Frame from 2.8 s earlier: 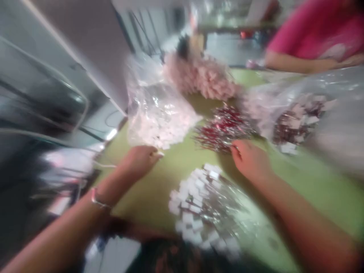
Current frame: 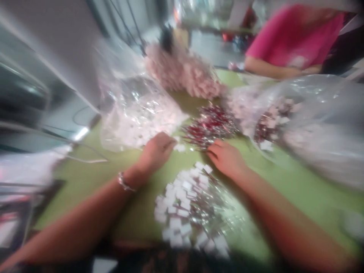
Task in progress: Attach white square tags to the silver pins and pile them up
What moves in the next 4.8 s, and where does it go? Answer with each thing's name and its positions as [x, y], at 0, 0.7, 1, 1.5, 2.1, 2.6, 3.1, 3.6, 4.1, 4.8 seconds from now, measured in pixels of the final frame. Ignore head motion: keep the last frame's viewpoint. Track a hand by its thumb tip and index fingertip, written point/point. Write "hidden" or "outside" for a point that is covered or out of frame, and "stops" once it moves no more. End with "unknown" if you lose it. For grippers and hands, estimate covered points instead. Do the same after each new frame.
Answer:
white square tag: [180, 147] [179, 146] [175, 143] [189, 152] [200, 155] [189, 153] [190, 156] [193, 159] [195, 164] hidden
thin silver pin: hidden [207, 148] [206, 151] [199, 150] [205, 153] [199, 156] [199, 159] [200, 160] [199, 166] hidden
left hand: [176, 144]/[178, 143] [181, 148]/[181, 145] [175, 145]/[177, 142] [187, 154]/[188, 148] [193, 158]/[196, 141] [188, 153]/[189, 149] [188, 155]/[190, 152] [192, 158]/[191, 158] [195, 164]/[195, 165] [184, 147]/[184, 146]
right hand: [209, 151]/[209, 153] [210, 150]/[209, 153] [210, 153]/[210, 158] [201, 154]/[201, 154] [201, 154]/[201, 158] [204, 161]/[204, 166] [204, 162]/[204, 168] [209, 162]/[208, 169] [202, 169]/[203, 175] [212, 148]/[211, 150]

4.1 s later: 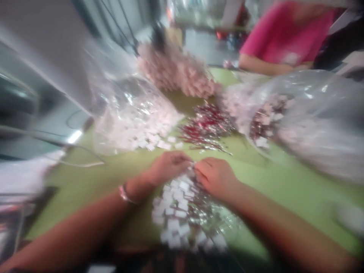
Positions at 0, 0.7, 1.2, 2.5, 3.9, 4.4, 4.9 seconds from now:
white square tag: hidden [180, 146] [181, 150] [189, 163] stops
thin silver pin: hidden [205, 147] [196, 151] [194, 163] [194, 161] [193, 161] [198, 163]
left hand: [192, 164]/[192, 165] [179, 147]/[180, 147] [180, 151]/[182, 148] [187, 162]/[192, 162] [188, 162]/[190, 161] [187, 161]/[190, 159] [173, 145]/[178, 136]
right hand: [199, 169]/[200, 175] [209, 147]/[207, 149] [205, 152]/[205, 153] [198, 166]/[197, 169] stops

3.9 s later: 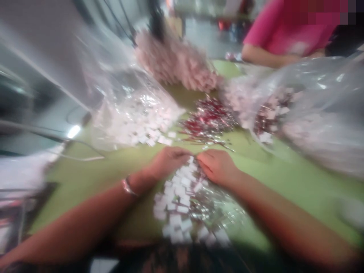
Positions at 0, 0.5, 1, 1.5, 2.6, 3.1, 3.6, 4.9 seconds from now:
thin silver pin: [196, 157] [195, 157] [201, 159] [206, 161] stops
white square tag: hidden hidden hidden [170, 138] [177, 149] [182, 152] [193, 168] hidden
thin silver pin: hidden hidden hidden [198, 144] [186, 152] [187, 152] hidden hidden
white square tag: hidden hidden hidden hidden hidden hidden [158, 138] [170, 147]
left hand: [189, 158]/[192, 156] [189, 156]/[192, 155] [174, 140]/[179, 131] [168, 141]/[176, 133] [178, 153]/[181, 145] [182, 156]/[186, 149] [158, 138]/[159, 141] [170, 139]/[169, 148]
right hand: [200, 160]/[201, 165] [200, 158]/[202, 164] [199, 159]/[201, 163] [203, 147]/[200, 150] [190, 154]/[194, 162] [189, 154]/[192, 161] [200, 164]/[205, 171] [185, 155]/[187, 162]

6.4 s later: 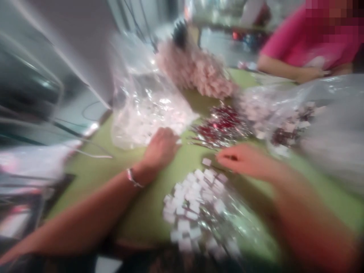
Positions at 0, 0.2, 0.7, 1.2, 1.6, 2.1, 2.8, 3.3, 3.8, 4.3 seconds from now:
white square tag: [179, 141] [178, 142] [178, 139] [183, 144] [190, 152] [191, 153] [198, 161] [197, 162] hidden hidden
thin silver pin: hidden hidden [218, 144] [214, 148] [198, 158] [199, 160] [204, 163] [203, 165] hidden hidden
left hand: [179, 143]/[177, 141] [178, 143]/[179, 144] [175, 145]/[179, 146] [183, 145]/[182, 143] [191, 153]/[191, 148] [193, 154]/[193, 152] [196, 163]/[197, 160] [195, 163]/[196, 161] [171, 142]/[175, 139] [179, 143]/[179, 141]
right hand: [226, 154]/[227, 161] [232, 149]/[231, 153] [222, 146]/[220, 149] [215, 149]/[215, 154] [203, 160]/[202, 164] [205, 165]/[209, 172] [205, 165]/[211, 172] [205, 167]/[208, 174] [228, 157]/[231, 166] [220, 140]/[218, 142]

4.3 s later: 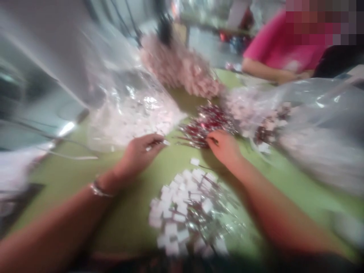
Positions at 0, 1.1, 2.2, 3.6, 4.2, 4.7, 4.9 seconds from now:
white square tag: [166, 142] [179, 157] [182, 160] hidden hidden hidden hidden
thin silver pin: [207, 139] [188, 161] [190, 162] hidden hidden hidden hidden
white square tag: hidden hidden hidden [153, 145] [157, 139] [172, 153] [173, 153]
left hand: [167, 144]/[167, 141] [180, 160]/[181, 155] [184, 164]/[185, 160] [167, 147]/[166, 141] [159, 141]/[160, 137] [175, 155]/[174, 151] [175, 152]/[172, 151]
right hand: [209, 139]/[207, 142] [194, 161]/[197, 170] [196, 165]/[200, 171] [197, 177]/[203, 186] [222, 144]/[221, 148] [223, 141]/[223, 146] [225, 145]/[225, 150]

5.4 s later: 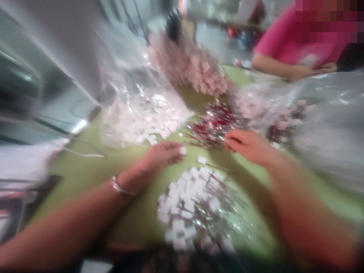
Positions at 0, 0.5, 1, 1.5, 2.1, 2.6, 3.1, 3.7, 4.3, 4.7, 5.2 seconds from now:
white square tag: [183, 151] [185, 153] [188, 156] [190, 159] [191, 161] [190, 160] [190, 160] [190, 160] hidden hidden hidden
thin silver pin: [224, 139] [195, 155] [198, 154] [196, 158] [197, 160] [198, 162] [199, 164] [199, 164] hidden hidden hidden
white square tag: hidden hidden hidden hidden hidden hidden [166, 137] [181, 147] [187, 155] [188, 158] [189, 160]
thin silver pin: hidden hidden hidden hidden hidden hidden [206, 140] [193, 147] [196, 152] [195, 158] [196, 159]
left hand: [185, 149]/[184, 148] [184, 152]/[187, 151] [187, 156]/[189, 154] [188, 159]/[190, 156] [190, 162]/[192, 158] [197, 175]/[204, 174] [170, 139]/[168, 136] [185, 151]/[183, 144] [189, 159]/[191, 151] [189, 162]/[191, 155] [192, 164]/[193, 157]
right hand: [226, 142]/[227, 150] [204, 155]/[201, 158] [205, 155]/[203, 158] [199, 158]/[198, 160] [200, 160]/[198, 163] [209, 140]/[206, 140] [206, 140]/[205, 141] [200, 151]/[198, 153] [203, 154]/[202, 159] [200, 158]/[199, 163] [201, 160]/[200, 166]

